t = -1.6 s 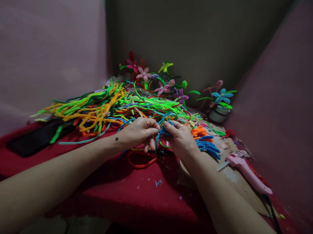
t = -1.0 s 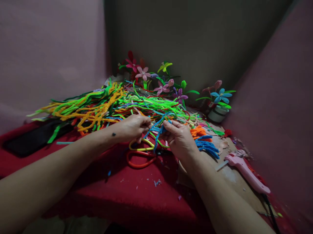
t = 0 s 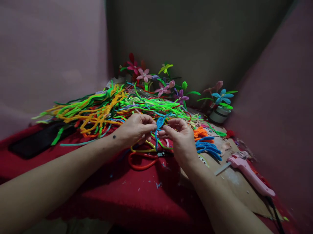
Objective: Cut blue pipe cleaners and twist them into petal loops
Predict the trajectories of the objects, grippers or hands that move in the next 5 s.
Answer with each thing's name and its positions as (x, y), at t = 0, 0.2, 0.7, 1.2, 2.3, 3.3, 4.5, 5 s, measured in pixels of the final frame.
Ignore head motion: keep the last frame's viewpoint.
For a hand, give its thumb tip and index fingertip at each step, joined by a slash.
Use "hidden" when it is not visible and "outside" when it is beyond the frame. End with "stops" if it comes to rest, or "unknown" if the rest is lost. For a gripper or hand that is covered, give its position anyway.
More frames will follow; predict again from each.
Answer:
blue pipe cleaner petal loop: (159, 125) (160, 123) (157, 122) (163, 124) (157, 130) (156, 134) (152, 139) (157, 132)
left hand: (159, 128)/(156, 131) (159, 128)/(156, 131) (157, 124)/(154, 125) (161, 129)/(160, 129) (160, 125)/(157, 129) (157, 129)/(153, 131) (154, 136)/(153, 138) (159, 126)/(156, 129)
right hand: (164, 126)/(168, 124) (161, 130)/(159, 132) (161, 132)/(161, 136) (162, 127)/(164, 132) (158, 131)/(157, 136) (156, 134)/(155, 138) (150, 142)/(152, 142) (155, 134)/(155, 139)

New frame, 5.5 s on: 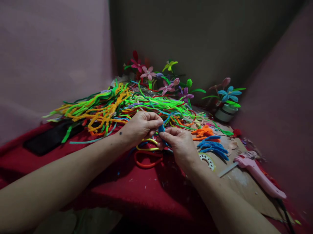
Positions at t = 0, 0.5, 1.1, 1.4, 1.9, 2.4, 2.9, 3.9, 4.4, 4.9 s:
blue pipe cleaner petal loop: (161, 129) (161, 130) (171, 124) (171, 121) (173, 123) (178, 122) (177, 123) (171, 123) (166, 125) (165, 132)
left hand: (164, 122)/(161, 127) (168, 124)/(161, 129) (163, 132)/(161, 135) (163, 127)/(160, 128) (162, 125)/(162, 127) (173, 131)/(170, 135) (176, 135)/(169, 138) (168, 126)/(166, 128) (168, 129)/(166, 128) (167, 127)/(166, 128)
right hand: (160, 133)/(161, 137) (160, 136)/(158, 134) (166, 129)/(169, 134) (168, 127)/(170, 130) (169, 127)/(173, 133) (173, 124)/(176, 127) (172, 124)/(174, 129) (167, 128)/(169, 131) (164, 135)/(167, 138) (163, 136)/(169, 143)

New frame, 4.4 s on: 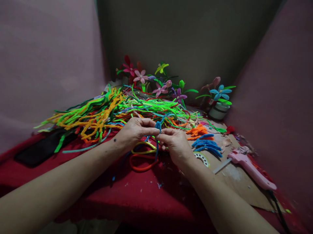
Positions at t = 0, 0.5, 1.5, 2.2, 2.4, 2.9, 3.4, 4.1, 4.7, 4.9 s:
blue pipe cleaner petal loop: (158, 128) (158, 135) (155, 136) (156, 135) (157, 132) (156, 132) (155, 133) (163, 127) stops
left hand: (160, 132)/(159, 131) (160, 129)/(159, 131) (160, 129)/(157, 134) (160, 125)/(158, 132) (151, 113)/(152, 120) (158, 127)/(156, 131) (156, 127)/(157, 131) (156, 127)/(154, 132) (160, 132)/(160, 132) (159, 132)/(158, 134)
right hand: (157, 138)/(160, 141) (156, 139)/(163, 145) (154, 135)/(154, 140) (156, 139)/(159, 144) (156, 138)/(162, 144) (154, 138)/(158, 143) (153, 136)/(157, 141) (161, 129)/(164, 135) (162, 127)/(164, 132) (165, 124)/(166, 128)

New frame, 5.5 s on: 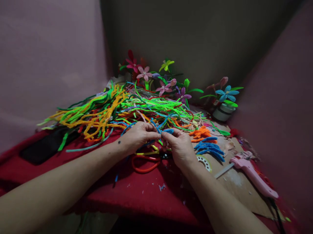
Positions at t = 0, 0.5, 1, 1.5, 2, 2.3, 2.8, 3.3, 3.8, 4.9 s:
left hand: (162, 137)/(162, 138) (163, 136)/(163, 135) (161, 135)/(163, 136) (162, 139)/(159, 143) (160, 136)/(156, 139) (154, 123)/(155, 132) (160, 137)/(156, 144) (160, 130)/(162, 143) (158, 138)/(156, 142) (165, 140)/(162, 145)
right hand: (163, 132)/(165, 138) (162, 134)/(163, 140) (164, 132)/(167, 137) (163, 134)/(165, 140) (161, 133)/(164, 140) (163, 135)/(164, 137) (163, 132)/(165, 137) (164, 131)/(166, 135) (166, 131)/(169, 137) (168, 128)/(166, 127)

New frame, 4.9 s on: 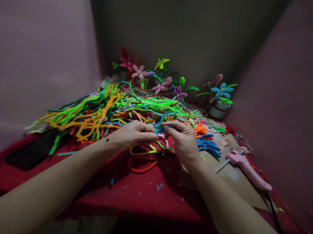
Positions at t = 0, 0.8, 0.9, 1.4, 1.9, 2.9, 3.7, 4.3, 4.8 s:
blue pipe cleaner petal loop: (165, 128) (203, 126) (205, 137) stops
left hand: (161, 140)/(159, 144) (203, 134)/(197, 132) (207, 136)/(201, 134) (156, 124)/(154, 127) (154, 131)/(156, 130) (149, 134)/(150, 137) (150, 137)/(149, 140) (152, 135)/(155, 136) (149, 137)/(147, 139)
right hand: (164, 127)/(162, 126) (178, 135)/(173, 140) (177, 134)/(173, 140) (172, 128)/(170, 132) (157, 132)/(154, 131) (157, 138)/(151, 137) (156, 139)/(150, 139) (156, 135)/(154, 136) (154, 139)/(150, 139)

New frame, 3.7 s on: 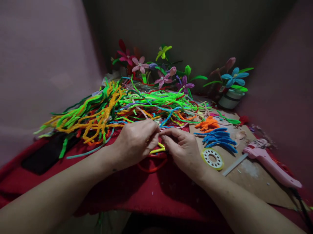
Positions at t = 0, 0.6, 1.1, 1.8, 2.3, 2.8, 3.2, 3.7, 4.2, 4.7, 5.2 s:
long blue pipe cleaner: hidden hidden hidden hidden hidden (162, 112) (180, 122) (184, 127) (185, 126) (183, 122) (179, 120)
left hand: (158, 135)/(156, 138) (159, 132)/(162, 133) (156, 135)/(154, 137) (141, 120)/(144, 116) (151, 125)/(149, 125) (149, 118)/(150, 117) (163, 133)/(161, 142) (166, 139)/(163, 147) (165, 137)/(164, 143) (159, 134)/(155, 140) (148, 128)/(149, 136)
right hand: (164, 137)/(158, 137) (164, 132)/(162, 134) (162, 137)/(157, 137) (169, 127)/(170, 142) (158, 140)/(151, 128) (161, 130)/(158, 126) (172, 123)/(174, 126) (186, 114)/(187, 115) (196, 107)/(189, 105) (202, 104)/(201, 104) (199, 104)/(198, 106)

